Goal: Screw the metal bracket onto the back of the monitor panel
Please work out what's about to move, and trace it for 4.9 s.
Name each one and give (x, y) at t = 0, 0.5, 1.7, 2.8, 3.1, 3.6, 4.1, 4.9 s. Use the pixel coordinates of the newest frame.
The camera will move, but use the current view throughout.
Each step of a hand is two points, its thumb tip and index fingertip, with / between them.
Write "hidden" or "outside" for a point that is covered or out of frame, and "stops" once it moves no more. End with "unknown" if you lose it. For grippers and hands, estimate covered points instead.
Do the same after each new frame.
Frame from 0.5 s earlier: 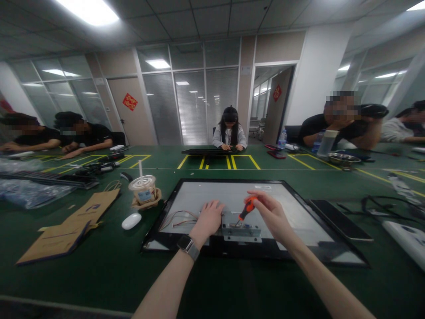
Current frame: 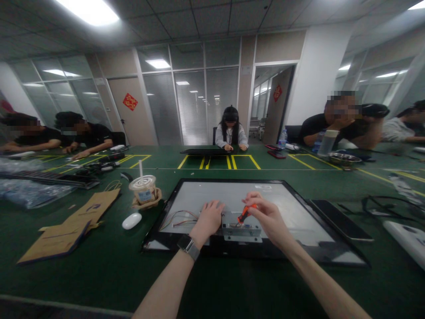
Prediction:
right hand: (248, 208)/(245, 207) (249, 202)/(240, 192) (249, 203)/(240, 195) (251, 202)/(242, 200) (249, 203)/(244, 202) (248, 206)/(244, 205) (252, 199)/(244, 190) (252, 201)/(242, 193)

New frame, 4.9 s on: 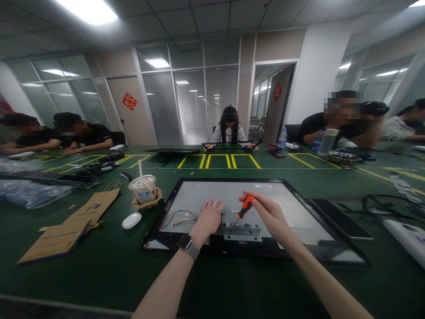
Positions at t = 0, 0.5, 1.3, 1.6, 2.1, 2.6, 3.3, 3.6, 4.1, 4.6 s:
right hand: (252, 200)/(242, 193) (247, 205)/(241, 197) (246, 206)/(243, 204) (248, 206)/(245, 207) (252, 199)/(243, 191) (250, 202)/(241, 192) (250, 203)/(240, 195) (245, 207)/(241, 204) (248, 204)/(239, 198) (249, 205)/(243, 205)

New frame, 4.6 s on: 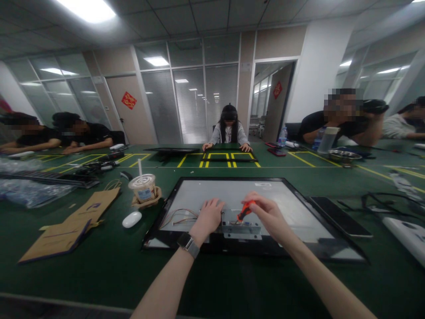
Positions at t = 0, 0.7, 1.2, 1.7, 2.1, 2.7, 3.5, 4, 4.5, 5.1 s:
right hand: (249, 204)/(243, 204) (250, 201)/(243, 195) (250, 203)/(244, 204) (252, 199)/(241, 192) (247, 206)/(245, 204) (251, 201)/(243, 199) (249, 203)/(244, 196) (250, 202)/(247, 202) (252, 199)/(243, 189) (251, 201)/(242, 191)

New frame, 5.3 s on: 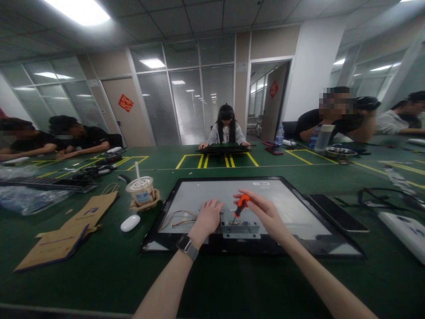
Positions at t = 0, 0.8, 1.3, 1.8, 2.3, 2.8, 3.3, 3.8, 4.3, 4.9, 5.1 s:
right hand: (247, 202)/(238, 191) (249, 200)/(240, 195) (247, 201)/(239, 196) (246, 202)/(239, 201) (244, 205)/(238, 198) (247, 202)/(240, 192) (249, 202)/(241, 201) (251, 201)/(246, 204) (249, 202)/(241, 198) (249, 201)/(241, 201) (251, 198)/(243, 191)

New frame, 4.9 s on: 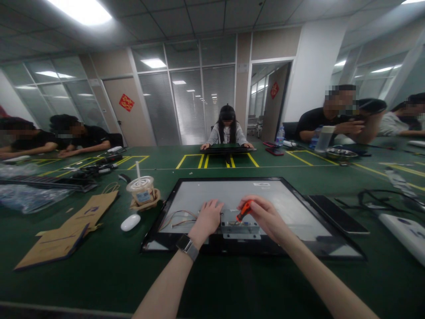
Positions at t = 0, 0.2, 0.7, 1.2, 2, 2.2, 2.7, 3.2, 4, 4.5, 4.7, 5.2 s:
right hand: (249, 202)/(242, 202) (251, 199)/(243, 192) (250, 202)/(243, 200) (251, 196)/(245, 199) (246, 202)/(243, 192) (246, 202)/(243, 192) (251, 199)/(248, 201) (253, 196)/(248, 197) (251, 198)/(243, 197) (249, 200)/(239, 198) (247, 203)/(240, 205) (246, 203)/(237, 195)

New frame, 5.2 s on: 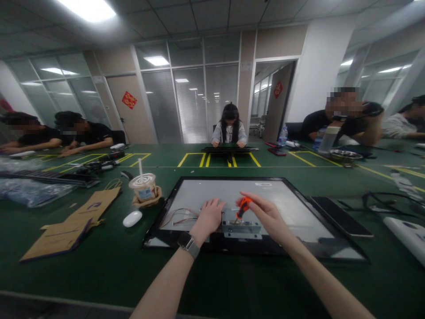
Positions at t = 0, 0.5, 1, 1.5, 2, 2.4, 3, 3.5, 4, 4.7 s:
right hand: (248, 202)/(239, 194) (245, 204)/(242, 191) (247, 206)/(243, 203) (243, 210)/(241, 199) (245, 207)/(241, 200) (244, 211)/(241, 204) (243, 207)/(242, 200) (247, 207)/(243, 206) (248, 203)/(242, 200) (247, 205)/(241, 198)

